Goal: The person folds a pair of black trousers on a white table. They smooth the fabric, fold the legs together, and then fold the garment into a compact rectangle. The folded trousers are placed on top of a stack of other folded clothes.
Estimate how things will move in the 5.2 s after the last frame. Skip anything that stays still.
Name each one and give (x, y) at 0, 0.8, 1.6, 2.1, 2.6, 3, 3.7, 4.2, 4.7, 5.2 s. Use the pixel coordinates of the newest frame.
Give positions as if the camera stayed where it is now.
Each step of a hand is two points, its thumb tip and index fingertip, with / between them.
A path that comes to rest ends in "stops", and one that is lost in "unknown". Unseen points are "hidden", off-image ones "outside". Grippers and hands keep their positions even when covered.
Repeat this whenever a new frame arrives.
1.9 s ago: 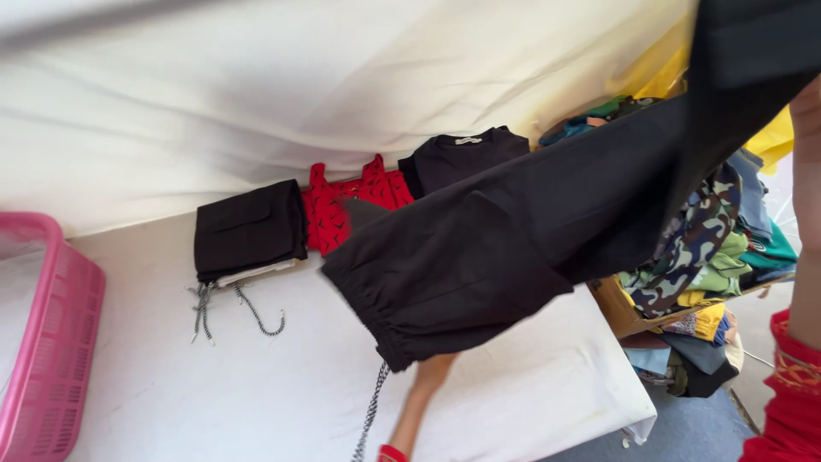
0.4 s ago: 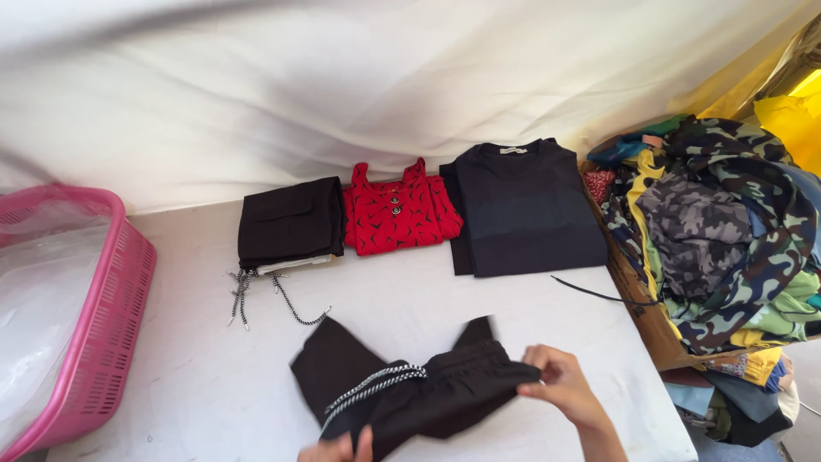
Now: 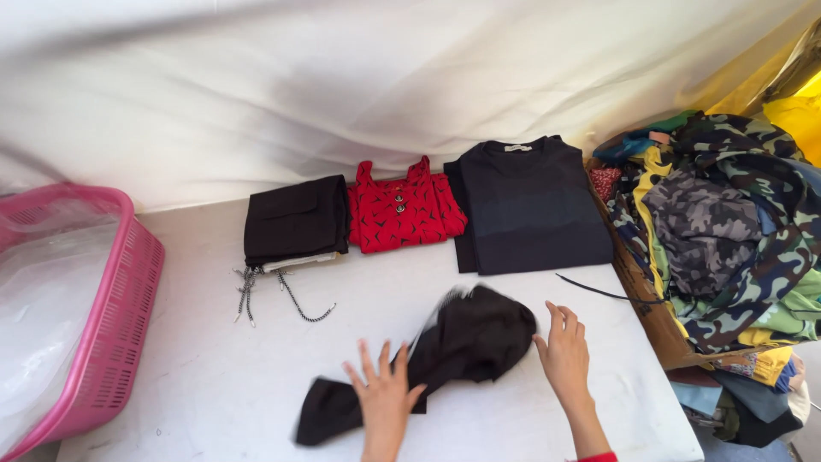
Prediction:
black cargo trousers with striped drawstring: (443, 349) (425, 301) (428, 382) (406, 292) (443, 322) (473, 341) (465, 283) (448, 346) (448, 347) (444, 335)
left hand: (428, 389)/(403, 365) (284, 393)/(280, 384) (393, 399)/(379, 366) (377, 333)/(361, 307) (370, 340)/(343, 320) (319, 392)/(314, 374) (291, 333)/(291, 346) (303, 423)/(303, 435) (310, 428)/(300, 438) (415, 394)/(403, 366)
right hand: (525, 344)/(540, 322) (542, 299)/(542, 288) (476, 349)/(480, 325) (523, 350)/(526, 340) (532, 350)/(524, 341) (574, 342)/(579, 353) (598, 268)/(597, 274) (567, 349)/(559, 362) (562, 364)/(576, 368) (434, 395)/(434, 357)

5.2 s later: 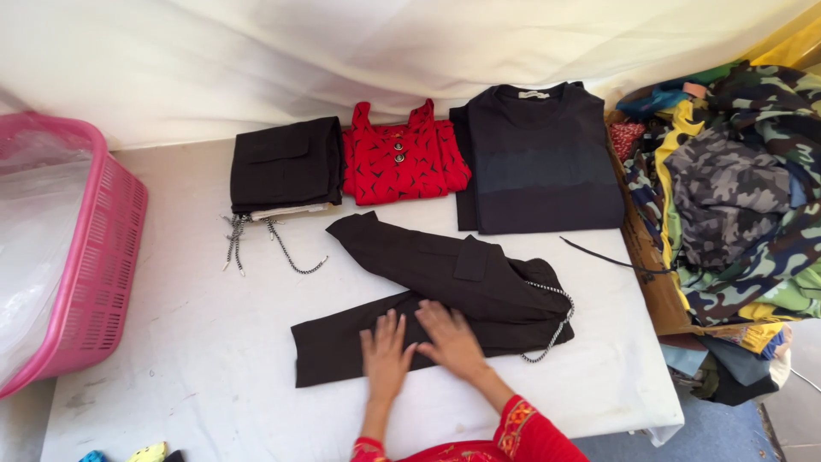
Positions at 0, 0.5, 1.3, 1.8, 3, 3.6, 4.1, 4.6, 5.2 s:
black cargo trousers with striped drawstring: (443, 289) (443, 289) (438, 306) (441, 308) (445, 318) (440, 322) (439, 332) (433, 331) (424, 332)
left hand: (408, 346)/(397, 319) (376, 353)/(362, 327) (308, 320)/(305, 316) (422, 331)/(412, 304) (337, 333)/(336, 323) (319, 324)/(306, 322) (270, 383)/(255, 385) (307, 348)/(294, 342) (417, 339)/(403, 314)
right hand: (426, 349)/(429, 312) (445, 342)/(452, 310) (539, 325)/(553, 306) (557, 322)/(564, 310) (579, 328)/(577, 334) (548, 314)/(559, 326) (562, 294)/(591, 275) (506, 304)/(518, 276) (452, 326)/(452, 297)

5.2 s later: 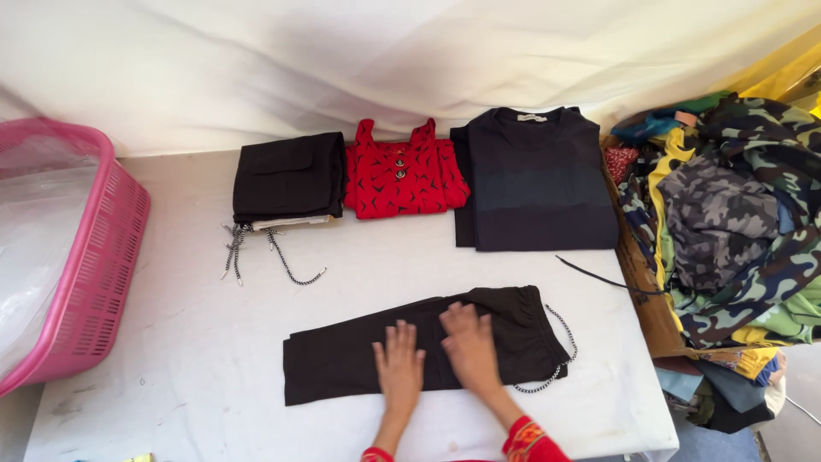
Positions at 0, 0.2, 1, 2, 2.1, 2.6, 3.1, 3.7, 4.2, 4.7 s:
black cargo trousers with striped drawstring: (430, 344) (430, 344) (430, 344) (430, 344) (430, 344) (428, 338) (431, 250) (433, 323) stops
left hand: (415, 352)/(402, 326) (404, 346)/(389, 319) (348, 348)/(329, 326) (304, 351)/(288, 338) (317, 327)/(305, 308) (327, 346)/(321, 331) (297, 303)/(290, 298) (329, 373)/(328, 352) (337, 362)/(321, 336) (316, 324)/(301, 309)
right hand: (450, 339)/(451, 310) (446, 333)/(453, 303) (477, 315)/(493, 287) unknown

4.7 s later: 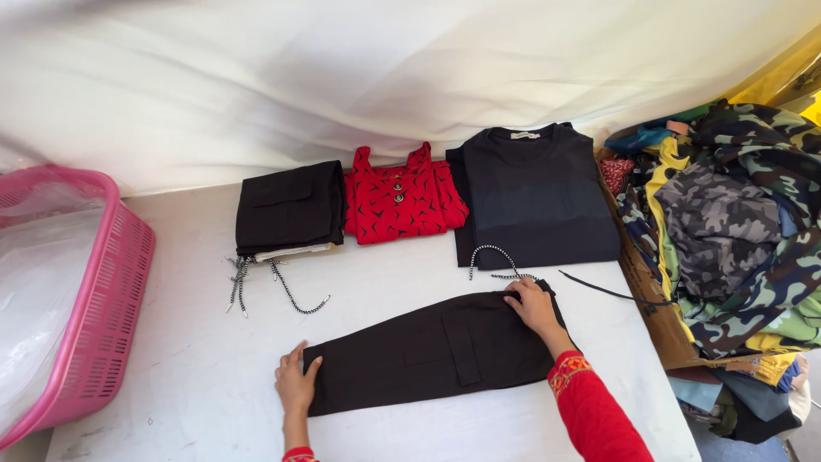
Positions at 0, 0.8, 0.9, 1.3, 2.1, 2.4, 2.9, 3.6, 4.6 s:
left hand: (319, 358)/(303, 343) (385, 373)/(370, 350) (356, 378)/(338, 357) (341, 382)/(322, 363) (341, 383)/(323, 364) (340, 384)/(322, 365) (338, 383)/(321, 364) (343, 384)/(320, 365) (330, 385)/(312, 370)
right hand: (506, 298)/(506, 289) (455, 346)/(464, 313) (494, 329)/(503, 300) (509, 324)/(519, 297) (511, 328)/(522, 300) (511, 328)/(520, 301) (510, 328)/(520, 300) (513, 331)/(522, 303) (536, 343)/(552, 322)

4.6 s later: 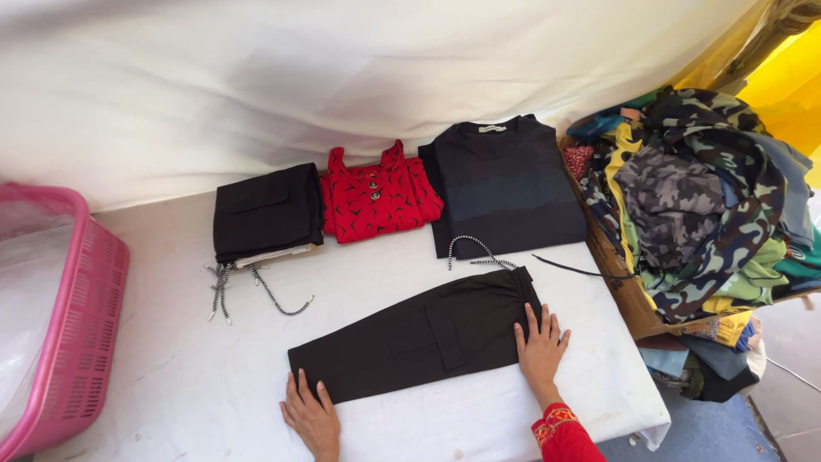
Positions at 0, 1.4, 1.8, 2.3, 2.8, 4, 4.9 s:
black cargo trousers with striped drawstring: (421, 336) (421, 336) (421, 336) (424, 340) (442, 337) stops
left hand: (319, 384)/(300, 371) (321, 383)/(305, 375) (318, 389)/(299, 379) (319, 366)/(299, 373) (383, 357)/(361, 339) (361, 362)/(350, 341) (345, 375)/(312, 368)
right hand: (515, 326)/(528, 305) (516, 325)/(527, 304) (520, 325)/(532, 304) (520, 329)/(532, 307) (518, 333)/(530, 311) (520, 331)/(530, 309) (419, 353)/(431, 317)

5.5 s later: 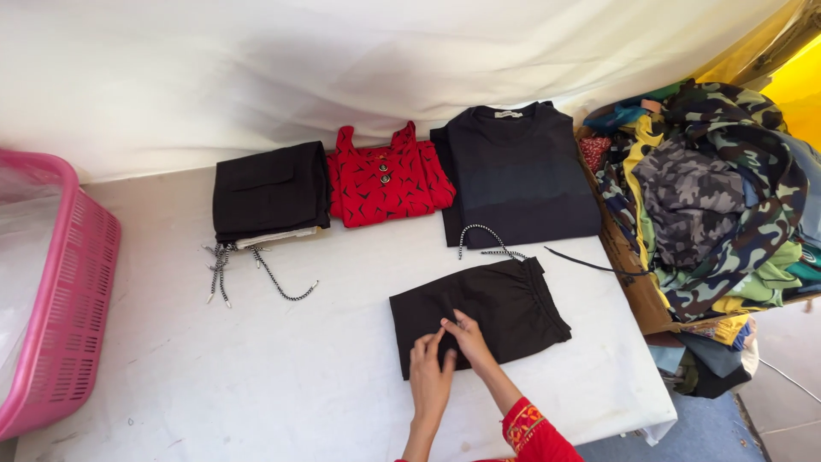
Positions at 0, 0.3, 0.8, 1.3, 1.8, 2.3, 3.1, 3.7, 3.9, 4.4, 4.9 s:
black cargo trousers with striped drawstring: (477, 314) (481, 314) (483, 313) (452, 331) (446, 326) (457, 324) (454, 325) (454, 325) (450, 332) (405, 331) (391, 331)
left hand: (452, 357)/(438, 332) (446, 347)/(438, 323) (419, 336)/(396, 323) (400, 339)/(385, 319) (480, 332)/(464, 310) (443, 341)/(416, 319) (459, 349)/(447, 322) (445, 391)/(427, 363) (418, 368)/(401, 353) (370, 328)/(349, 306) (414, 345)/(389, 323)
right hand: (443, 318)/(442, 310) (462, 307)/(465, 294) (448, 326)/(461, 293) (407, 338)/(413, 309) (486, 300)/(471, 290) (481, 311)/(494, 285) (458, 310)/(470, 284) (441, 331)/(449, 296) (462, 321)/(502, 288) (429, 356)/(469, 328) (415, 338)/(412, 310)

